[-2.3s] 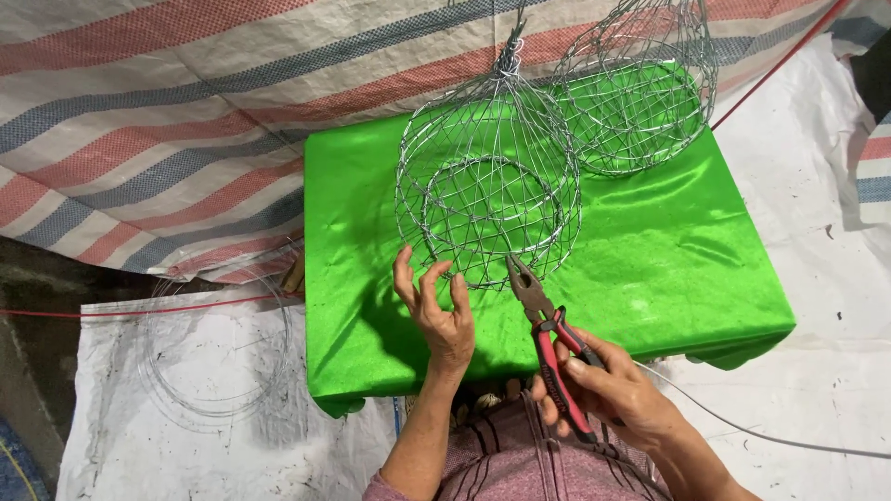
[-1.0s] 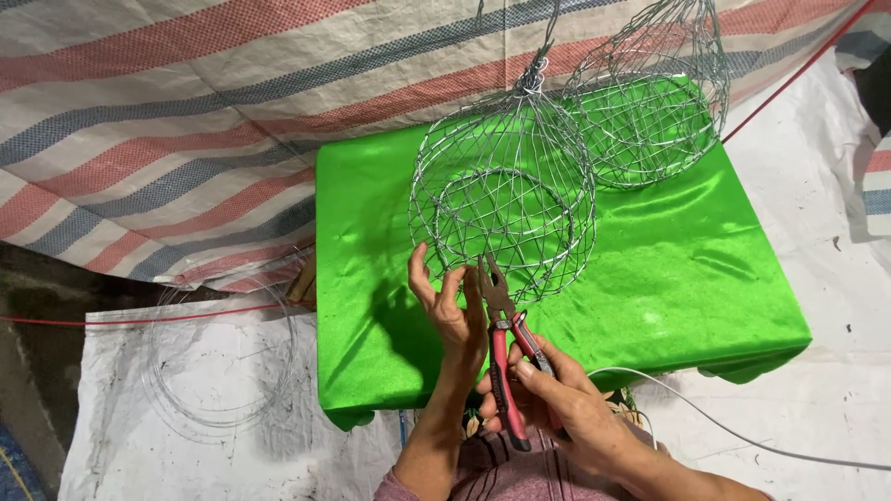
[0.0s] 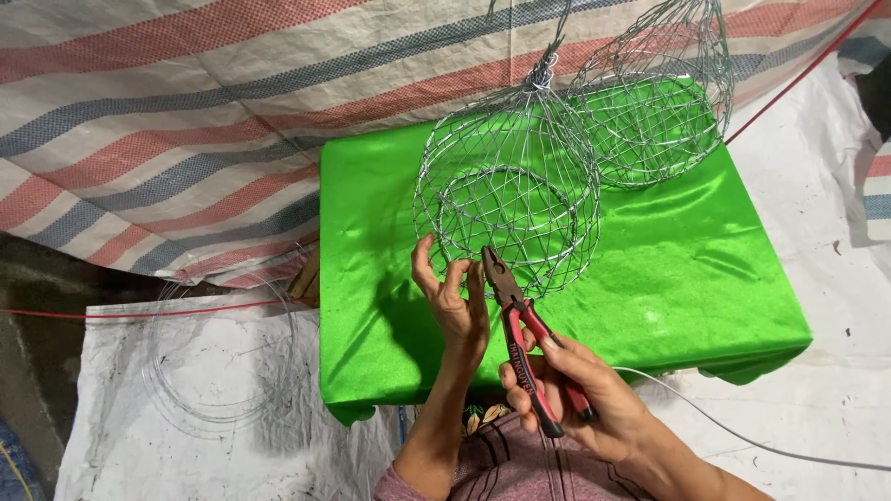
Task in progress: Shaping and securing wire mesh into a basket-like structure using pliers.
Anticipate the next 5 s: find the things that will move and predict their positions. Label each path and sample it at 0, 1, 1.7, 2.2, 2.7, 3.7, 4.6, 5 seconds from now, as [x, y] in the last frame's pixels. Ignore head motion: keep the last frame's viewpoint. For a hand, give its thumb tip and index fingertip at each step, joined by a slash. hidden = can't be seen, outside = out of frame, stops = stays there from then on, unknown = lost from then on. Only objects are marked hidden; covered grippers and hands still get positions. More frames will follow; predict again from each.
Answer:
red and black pliers: [518, 315] [500, 306] [512, 330] [555, 347] [576, 325] [560, 304] [561, 300] [566, 299]
left hand: [476, 265]/[480, 270] [464, 253]/[463, 259] [467, 256]/[466, 258] [444, 238]/[447, 246] [405, 225]/[417, 227] [542, 208]/[508, 214] stops
right hand: [543, 350]/[506, 326] [513, 339]/[489, 322] [533, 368]/[512, 355] [576, 388]/[554, 377] [591, 368]/[571, 358] [567, 341]/[550, 328] [569, 337]/[555, 327] [577, 335]/[562, 324]

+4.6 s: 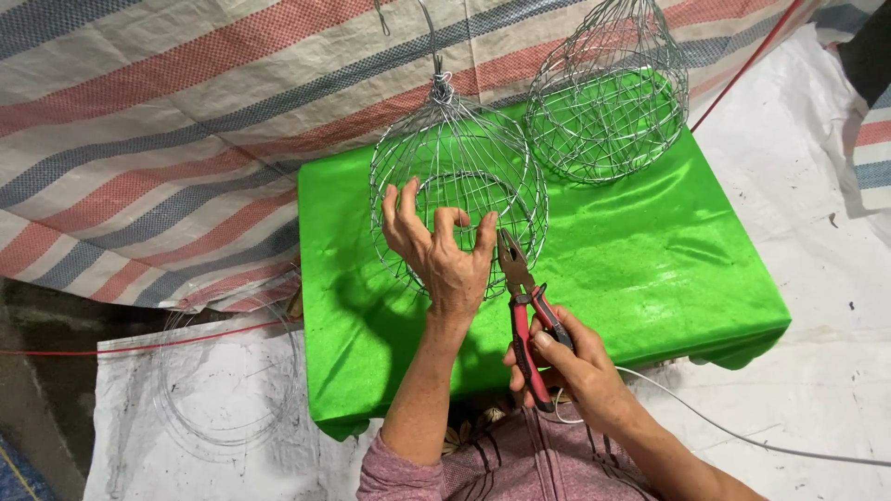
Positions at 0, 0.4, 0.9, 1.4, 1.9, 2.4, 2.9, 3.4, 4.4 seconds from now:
red and black pliers: [526, 301] [531, 300] [537, 311] [541, 295] [534, 277] [544, 287] [577, 297] [540, 322] [507, 346]
wire mesh basket with hook: [458, 198] [456, 198] [455, 201] [457, 204] [458, 201] [457, 201] [438, 196] [434, 211] [437, 209]
left hand: [489, 212]/[464, 224] [488, 213]/[464, 224] [456, 210]/[454, 224] [458, 215]/[454, 226] [457, 215]/[454, 231] [456, 214]/[455, 226] [409, 215]/[415, 225] [397, 222]/[399, 238] [459, 324]/[445, 300]
right hand: [535, 337]/[524, 328] [542, 334]/[531, 325] [556, 345]/[533, 330] [554, 335]/[544, 326] [551, 307]/[536, 305] [559, 324]/[543, 310] [588, 334]/[572, 318] [558, 356]/[544, 344] [533, 377]/[508, 359]

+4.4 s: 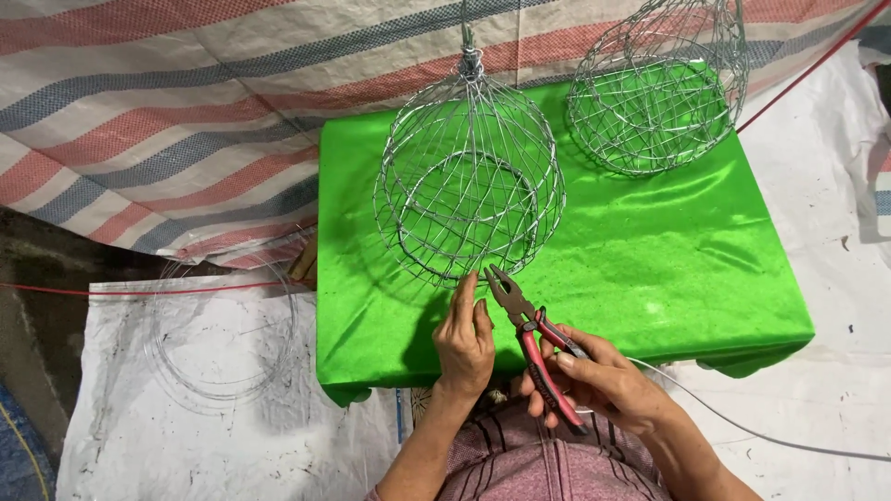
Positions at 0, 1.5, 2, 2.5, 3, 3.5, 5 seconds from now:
red and black pliers: [532, 328] [520, 322] [523, 323] [521, 338] [512, 328] [510, 324] [581, 314]
left hand: [480, 301]/[469, 275] [480, 287]/[468, 268] [479, 287]/[471, 267] [464, 294]/[453, 272] [470, 286]/[470, 279] [466, 285]/[460, 274] [362, 182]/[381, 185]
right hand: [558, 362]/[529, 341] [541, 355]/[516, 332] [543, 356]/[519, 338] [544, 372]/[522, 361] [534, 361]/[514, 350] [529, 356]/[505, 339] [591, 345]/[580, 343]

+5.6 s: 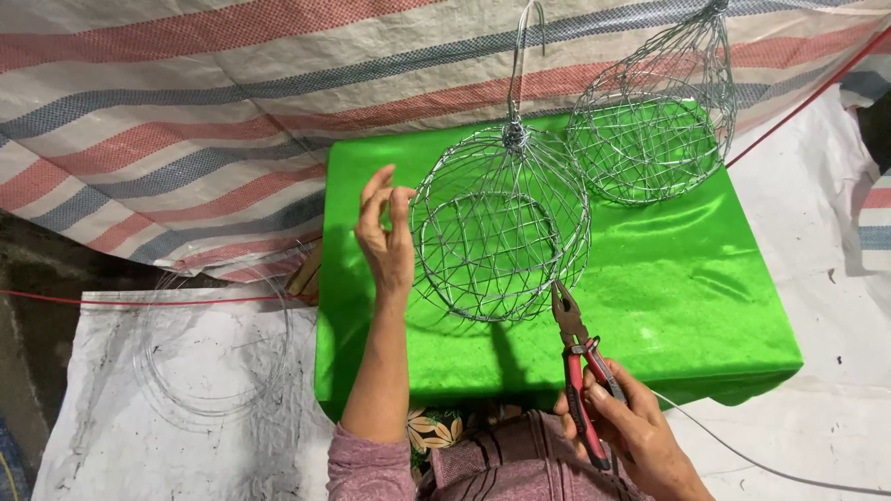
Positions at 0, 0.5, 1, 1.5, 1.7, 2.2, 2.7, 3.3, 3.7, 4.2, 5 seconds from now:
red and black pliers: [581, 354] [580, 358] [576, 366] [545, 376] [536, 374] [529, 368] [532, 367] [535, 373] [535, 368] [519, 368] [506, 345]
left hand: [399, 194]/[414, 198] [475, 333]/[457, 313] [481, 333]/[461, 311] [487, 330]/[477, 312] [487, 330]/[477, 311] [487, 331]/[480, 312] [461, 327]/[449, 308] [462, 289]/[458, 276] [476, 287]/[465, 276] [470, 284]/[472, 285] [470, 283]/[467, 283]
right hand: [589, 389]/[570, 372] [588, 396]/[574, 378] [585, 406]/[565, 379] [558, 415]/[535, 397] [549, 411]/[528, 400] [543, 408]/[523, 395] [547, 410]/[530, 393] [550, 413]/[537, 406] [549, 407]/[531, 394] [539, 409]/[516, 393] [524, 379]/[502, 357]

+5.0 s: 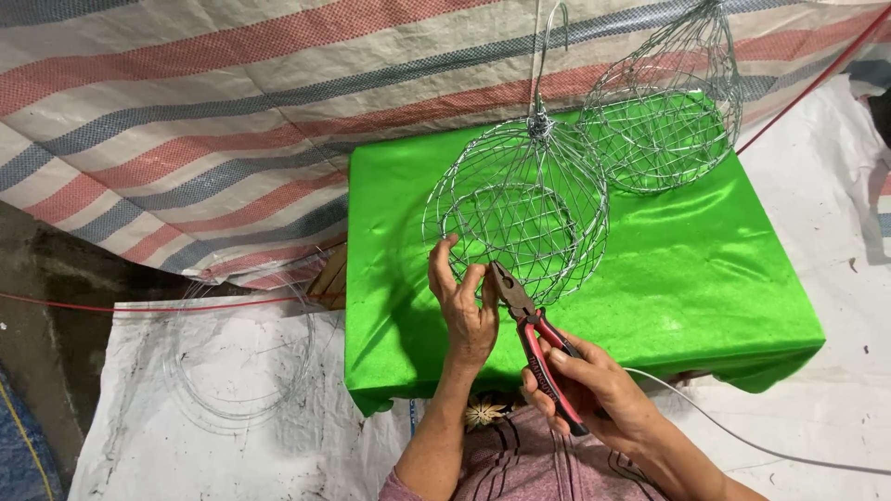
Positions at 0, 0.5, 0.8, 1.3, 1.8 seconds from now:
red and black pliers: [530, 326] [541, 345] [578, 326] [585, 317] [616, 318]
wire mesh basket with hook: [517, 214] [517, 212] [521, 204] [523, 208] [522, 183]
left hand: [493, 270]/[489, 272] [488, 273]/[494, 277] [493, 271]/[485, 266] [477, 198]/[473, 197] [442, 141]/[440, 173]
right hand: [549, 356]/[526, 338] [562, 379]/[546, 378] [591, 362]/[569, 354] [601, 359]/[587, 353] [634, 359]/[608, 345]

